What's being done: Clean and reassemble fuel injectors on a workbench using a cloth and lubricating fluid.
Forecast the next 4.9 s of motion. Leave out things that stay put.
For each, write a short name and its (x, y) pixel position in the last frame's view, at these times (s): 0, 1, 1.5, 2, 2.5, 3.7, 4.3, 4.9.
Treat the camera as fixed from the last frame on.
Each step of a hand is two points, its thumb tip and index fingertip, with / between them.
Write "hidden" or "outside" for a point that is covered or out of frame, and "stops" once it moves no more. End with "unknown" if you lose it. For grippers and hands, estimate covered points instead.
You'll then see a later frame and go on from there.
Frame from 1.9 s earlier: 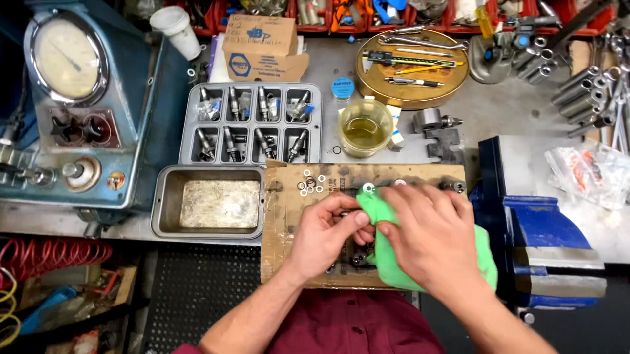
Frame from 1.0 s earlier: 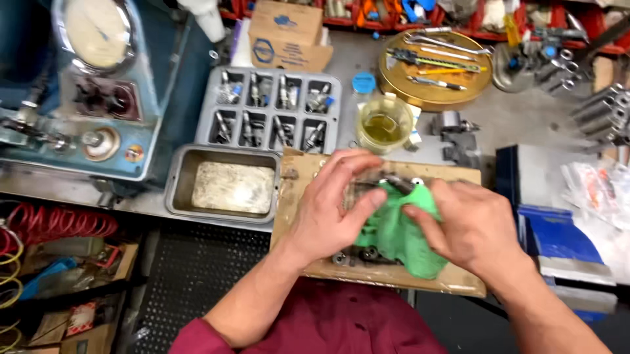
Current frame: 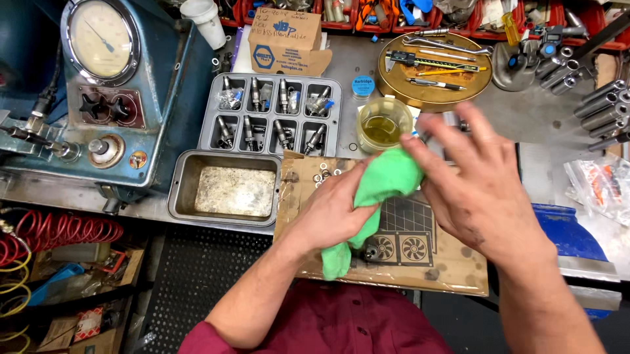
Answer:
green microfiber cloth: (379, 192) (240, 138) (411, 186) (332, 187) (173, 183) hidden (586, 278) (563, 281)
dark steel fuel injector body: hidden (471, 181) (467, 174) (498, 157) (438, 186) (434, 191) stops
dark steel fuel injector body: (469, 192) (469, 192) (469, 192) (469, 192) (469, 192) (469, 192) (469, 193) outside
left hand: (370, 205)/(380, 158) (177, 157)/(176, 118) (393, 211)/(394, 169) (326, 186)/(332, 168) (133, 192)/(155, 149) (354, 209)/(363, 199) (358, 213)/(368, 201) (545, 243)/(563, 218)
right hand: (426, 171)/(414, 138) (455, 190)/(440, 179) (428, 187)/(420, 192) (500, 160)/(520, 146) (440, 196)/(443, 177) unknown

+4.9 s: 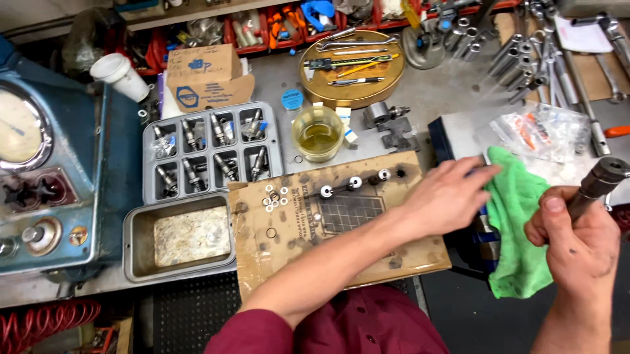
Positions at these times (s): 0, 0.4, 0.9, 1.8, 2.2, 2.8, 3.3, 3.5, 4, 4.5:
green microfiber cloth: (517, 224) (527, 204) (471, 185) (521, 226) (509, 197) (481, 185) (555, 197) (537, 207) (417, 192) (417, 192)
dark steel fuel injector body: (594, 189) (556, 212) (470, 206) (487, 231) (495, 243) (502, 225) (508, 208) (513, 202) (269, 220) (226, 238)
black rubber O-ring: (271, 233) (271, 233) (271, 233) (271, 233) (271, 233) (271, 233) (271, 233) (271, 233) (279, 222) (287, 213)
left hand: (487, 196)/(497, 168) (535, 175)/(549, 172) (467, 169)/(487, 132) (511, 244)/(534, 195) (503, 193)/(514, 171) (483, 173)/(467, 169) (539, 166)/(534, 179) (513, 183)/(515, 161) (289, 207)/(289, 194) (254, 234)/(254, 224)
right hand: (551, 196)/(546, 207) (537, 227)/(549, 237) (479, 217)/(479, 237) (448, 216)/(435, 212) (460, 230)/(439, 207) (452, 212)/(443, 207) (508, 243)/(487, 241) (514, 234)/(494, 225) (342, 202)/(337, 196) (297, 211)/(302, 207)

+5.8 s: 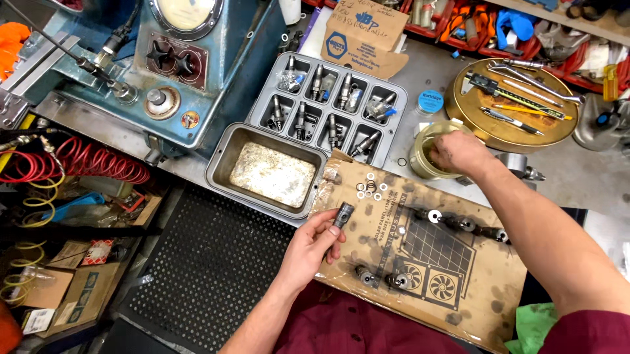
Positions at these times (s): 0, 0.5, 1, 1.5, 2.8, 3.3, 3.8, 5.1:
dark steel fuel injector body: (338, 226) (376, 223) (403, 264) (396, 285) (389, 262) (381, 271) (378, 279) (298, 209)
black rubber O-ring: hidden hidden (415, 262) (411, 281) (399, 260) hidden hidden hidden
left hand: (337, 230)/(341, 213) (372, 226)/(379, 221) (396, 261)/(399, 259) (399, 284)/(397, 273) (394, 266)/(389, 253) (382, 277)/(380, 267) (377, 269)/(367, 272) (294, 221)/(272, 204)
right hand: (434, 152)/(443, 154) (401, 215)/(403, 214) (417, 267)/(416, 267) (416, 284)/(405, 281) (396, 275)/(402, 267) (397, 274)/(394, 266) (390, 271)/(386, 268) (403, 164)/(404, 163)

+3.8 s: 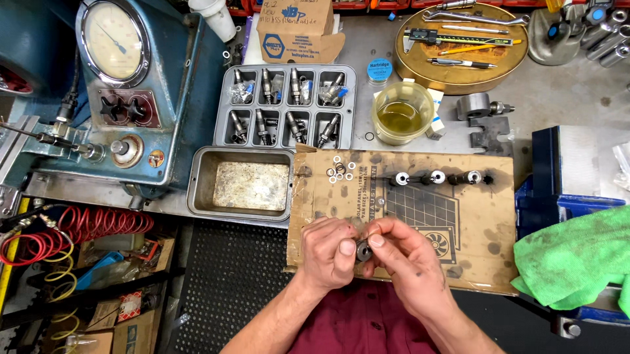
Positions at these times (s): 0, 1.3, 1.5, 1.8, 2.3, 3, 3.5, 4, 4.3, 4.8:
dark steel fuel injector body: (361, 252) (264, 208) (265, 223) (281, 227) (301, 216) (317, 210) (329, 208) (322, 206) (345, 192) (361, 189)
small dark sealing ring: hidden hidden hidden hidden hidden hidden hidden (426, 103) (377, 175) (373, 178)
left hand: (349, 242)/(350, 248) (263, 221)/(239, 211) (244, 238)/(229, 232) (260, 241)/(245, 235) (281, 228)/(264, 223) (289, 217)/(283, 209) (319, 230)/(319, 214) (328, 204)/(339, 208) (348, 201)/(362, 196) (350, 198)/(367, 196)
right hand: (373, 241)/(370, 239) (372, 136)/(374, 135) (371, 163)/(369, 159) (380, 177)/(376, 172) (367, 177)/(371, 170) (418, 118)/(422, 114) (422, 114)/(432, 116) (428, 101)/(431, 105) (382, 176)/(379, 168) (379, 180)/(378, 178)

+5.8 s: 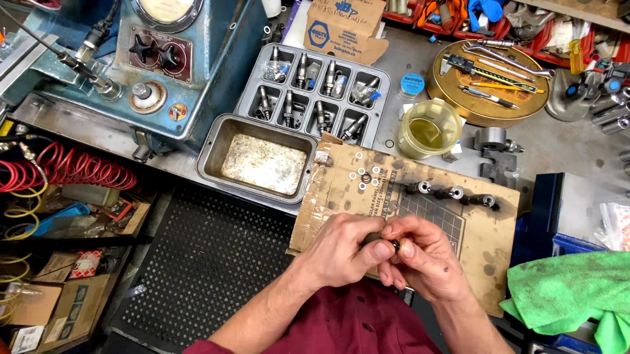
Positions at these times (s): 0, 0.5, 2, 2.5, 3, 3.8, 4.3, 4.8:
dark steel fuel injector body: (382, 243) (388, 231) (368, 215) (380, 220) (384, 233) (393, 252) (404, 236) (378, 234)
left hand: (390, 246)/(382, 249) (372, 236)/(402, 221) (368, 203)/(388, 190) (381, 226)/(385, 217) (395, 250)/(404, 235) (402, 268)/(410, 248) (407, 259)/(416, 241) (383, 218)/(392, 229)
right hand: (404, 247)/(390, 233) (387, 243)/(395, 215) (384, 238)/(390, 199) (394, 238)/(385, 262) (396, 249)/(396, 279) (404, 259)/(388, 278) (416, 241)/(384, 256) (407, 253)/(383, 251)

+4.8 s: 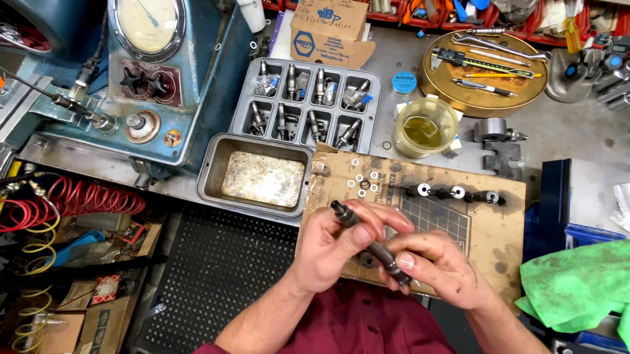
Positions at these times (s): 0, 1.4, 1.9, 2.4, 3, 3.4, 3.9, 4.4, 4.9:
green microfiber cloth: (578, 287) (578, 287) (536, 289) (442, 274) (422, 258) (527, 234) (488, 278) (492, 267) (472, 268)
dark steel fuel injector body: (370, 243) (405, 214) (408, 211) (405, 237) (387, 226) (359, 192) (425, 234) (524, 210) (491, 206)
left hand: (368, 229)/(381, 238) (369, 208)/(368, 212) (370, 199)/(360, 221) (409, 249)/(402, 231) (389, 224)/(370, 234) (316, 199)/(320, 205) (376, 210)/(375, 245) (445, 289)/(472, 251) (397, 243)/(398, 223)
right hand: (402, 259)/(380, 257) (425, 223)/(433, 201) (539, 281)/(572, 270) (445, 266)/(452, 235) (423, 240)/(423, 230) (532, 238)/(552, 223) (457, 250)/(463, 215) (536, 218)/(550, 203) (498, 230)/(523, 200)

